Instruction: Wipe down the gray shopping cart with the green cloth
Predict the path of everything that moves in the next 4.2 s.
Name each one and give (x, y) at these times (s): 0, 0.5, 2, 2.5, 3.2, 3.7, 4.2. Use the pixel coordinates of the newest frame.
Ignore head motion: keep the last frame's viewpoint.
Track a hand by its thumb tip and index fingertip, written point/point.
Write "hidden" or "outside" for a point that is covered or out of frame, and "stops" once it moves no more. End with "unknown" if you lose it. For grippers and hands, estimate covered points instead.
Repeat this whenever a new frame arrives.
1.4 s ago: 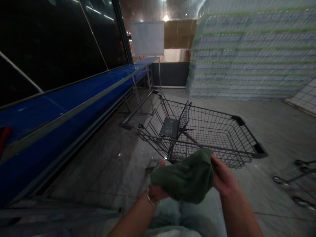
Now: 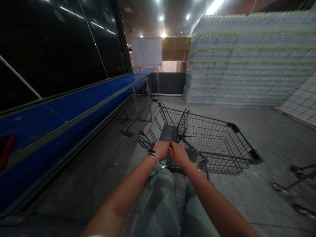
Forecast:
green cloth: (190, 155) (200, 157) (228, 160) (214, 158) (197, 162) (183, 159) (178, 157)
gray shopping cart: (192, 138) (196, 137) (196, 136) (190, 135) (186, 140) (182, 137) (185, 139)
left hand: (170, 148)/(169, 146) (176, 151)/(173, 149) (207, 155)/(203, 152) (192, 150)/(190, 150) (177, 152)/(170, 151) (178, 148)/(175, 147) (174, 143)/(170, 146)
right hand: (171, 148)/(170, 143) (178, 152)/(178, 147) (206, 154)/(207, 154) (192, 154)/(192, 151) (203, 160)/(205, 161) (183, 155)/(186, 154) (183, 155)/(186, 154)

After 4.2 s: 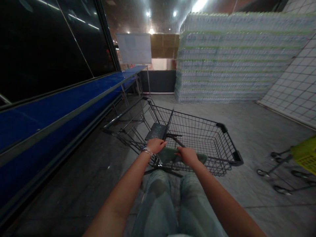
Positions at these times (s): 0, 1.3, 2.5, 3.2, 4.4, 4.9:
green cloth: (172, 156) (181, 153) (212, 163) (174, 153) (160, 149) (153, 148)
left hand: (166, 143)/(163, 146) (169, 145)/(169, 143) (172, 151)/(171, 150) (173, 157)/(176, 146) (160, 149)/(161, 147) unknown
right hand: (176, 153)/(179, 152) (196, 150)/(195, 153) (219, 162)/(220, 163) (176, 153)/(178, 151) (199, 158)/(200, 156) (202, 160)/(202, 156)

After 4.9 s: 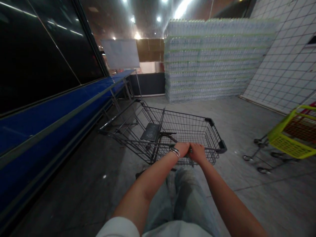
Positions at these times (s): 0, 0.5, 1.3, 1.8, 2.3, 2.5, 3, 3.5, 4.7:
green cloth: (145, 146) (138, 146) (142, 147) (174, 152) (141, 146) (141, 146) (166, 150) (184, 150) (189, 152)
right hand: (189, 151)/(189, 148) (190, 151)/(189, 148) (188, 151)/(187, 148) (191, 152)/(189, 149) (190, 152)/(188, 148) (189, 152)/(188, 148) (186, 153)/(186, 146) (182, 152)/(182, 143) (192, 151)/(192, 149)

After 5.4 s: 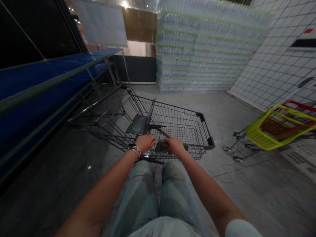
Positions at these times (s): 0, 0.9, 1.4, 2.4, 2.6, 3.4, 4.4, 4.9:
green cloth: (164, 146) (164, 145) (196, 150) (181, 155) (173, 152) (171, 156) (168, 156) (175, 151)
gray shopping cart: (152, 128) (151, 128) (151, 125) (154, 121) (154, 120) (152, 123) stops
left hand: (157, 142)/(153, 141) (158, 140)/(153, 140) (157, 138)/(152, 138) (145, 126)/(143, 127) (165, 139)/(163, 138) (158, 144)/(157, 145) (148, 145)/(148, 146) (146, 148)/(141, 134)
right hand: (165, 145)/(165, 142) (165, 143)/(166, 140) (200, 147)/(195, 143) (183, 154)/(182, 150) (175, 153)/(174, 147) (176, 150)/(173, 146) (154, 159)/(152, 157) (180, 144)/(179, 144)

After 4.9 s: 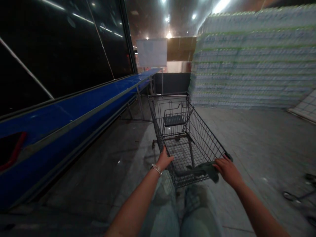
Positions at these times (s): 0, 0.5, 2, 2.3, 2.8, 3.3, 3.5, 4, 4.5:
green cloth: (206, 171) (239, 154) (222, 154) (183, 151) (206, 150) (187, 158) (213, 155) (178, 161) (202, 156)
gray shopping cart: (183, 137) (184, 138) (194, 137) (196, 138) (201, 138) (205, 141) (207, 140) stops
left hand: (174, 158)/(172, 143) (166, 151)/(165, 139) (189, 163)/(184, 159) (183, 164)/(182, 160) (177, 165)/(176, 162) (175, 166)/(173, 163) stops
right hand: (213, 165)/(212, 164) (256, 152)/(247, 153) (209, 156)/(205, 150) (186, 163)/(182, 158) (205, 150)/(203, 149) (193, 157)/(192, 156) (212, 151)/(212, 154) (186, 163)/(182, 157) (202, 157)/(199, 153)

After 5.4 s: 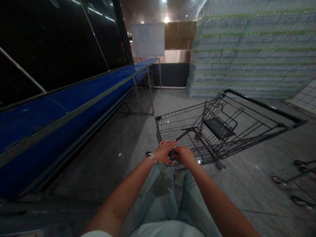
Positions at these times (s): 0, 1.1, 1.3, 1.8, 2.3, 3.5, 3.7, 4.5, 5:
green cloth: (173, 154) (230, 144) (227, 143) (175, 152) (189, 150) (171, 152) (193, 151) (205, 156) (171, 153)
gray shopping cart: (205, 130) (207, 131) (206, 130) (207, 130) (207, 132) (211, 134) stops
left hand: (173, 165)/(178, 143) (172, 159)/(176, 147) (172, 157)/(176, 146) (172, 157)/(177, 142) (171, 159)/(172, 153) (169, 156)/(167, 152) (169, 156)/(167, 152) (167, 155)/(164, 152) (166, 155)/(164, 152)
right hand: (174, 156)/(173, 153) (235, 143)/(231, 141) (225, 145)/(223, 143) (176, 155)/(178, 152) (200, 150)/(198, 146) (176, 153)/(176, 150) (201, 151)/(199, 148) (207, 154)/(207, 152) (172, 153)/(173, 150)

